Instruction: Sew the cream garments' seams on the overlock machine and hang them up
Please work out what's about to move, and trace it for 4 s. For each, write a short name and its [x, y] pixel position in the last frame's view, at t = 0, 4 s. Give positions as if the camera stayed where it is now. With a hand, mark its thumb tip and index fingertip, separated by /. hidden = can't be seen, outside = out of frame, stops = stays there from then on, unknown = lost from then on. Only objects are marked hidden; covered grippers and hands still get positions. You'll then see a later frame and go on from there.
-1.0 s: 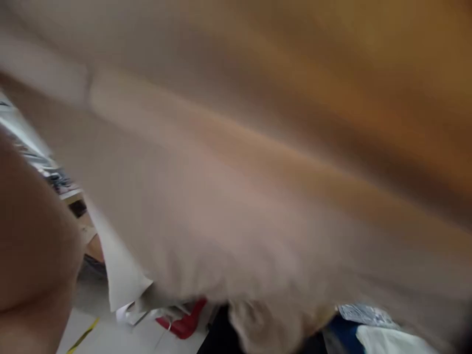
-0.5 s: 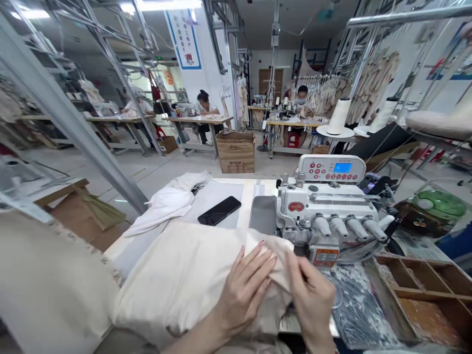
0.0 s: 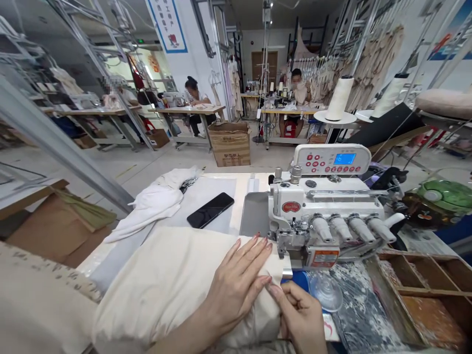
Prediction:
cream trousers with gathered cuffs: [184, 285] [194, 289]
right hand: [268, 288]/[270, 310] [264, 351]/outside

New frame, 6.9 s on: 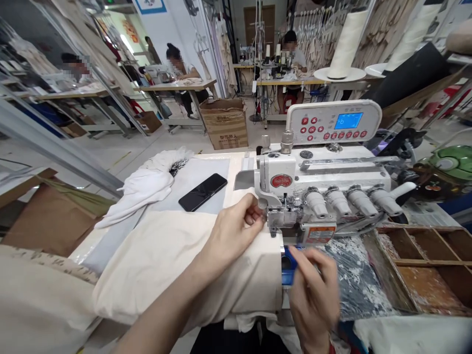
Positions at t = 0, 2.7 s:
cream trousers with gathered cuffs: [184, 267] [238, 242]
right hand: [303, 266]/[290, 252] [264, 282]/[283, 309]

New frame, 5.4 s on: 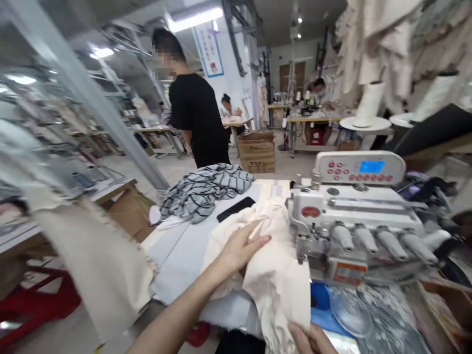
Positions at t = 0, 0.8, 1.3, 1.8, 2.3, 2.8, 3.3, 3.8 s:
cream trousers with gathered cuffs: [262, 251] [251, 243] [262, 265] [271, 244] [256, 238] [257, 232] [247, 224] [242, 233]
left hand: [269, 238]/[270, 224] [265, 239]/[261, 217] [272, 233]/[276, 230] [280, 211]/[279, 191] [291, 276]/[306, 277] [291, 272]/[306, 277] [290, 232]/[293, 241] [269, 264]/[280, 270]

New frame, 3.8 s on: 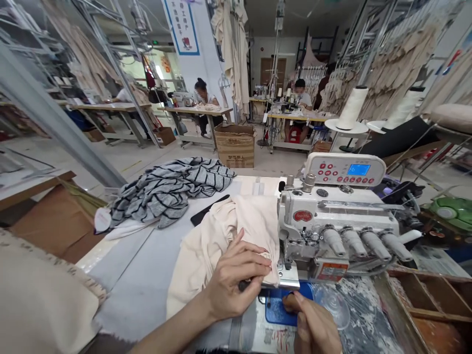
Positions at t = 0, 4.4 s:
cream trousers with gathered cuffs: [225, 241] outside
cream top with floral ruffles: [41, 300] outside

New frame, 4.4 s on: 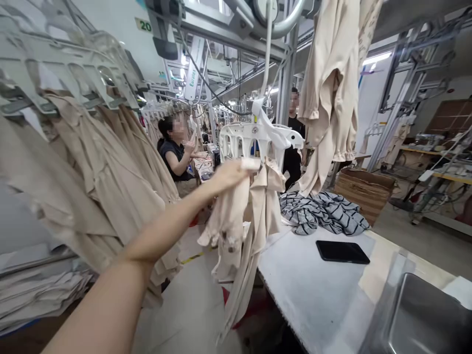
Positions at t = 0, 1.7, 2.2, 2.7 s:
cream top with floral ruffles: [227, 216] outside [296, 270] [300, 283]
left hand: [252, 165]/[247, 169] [297, 272]/[301, 276] [303, 305]/[308, 305] outside

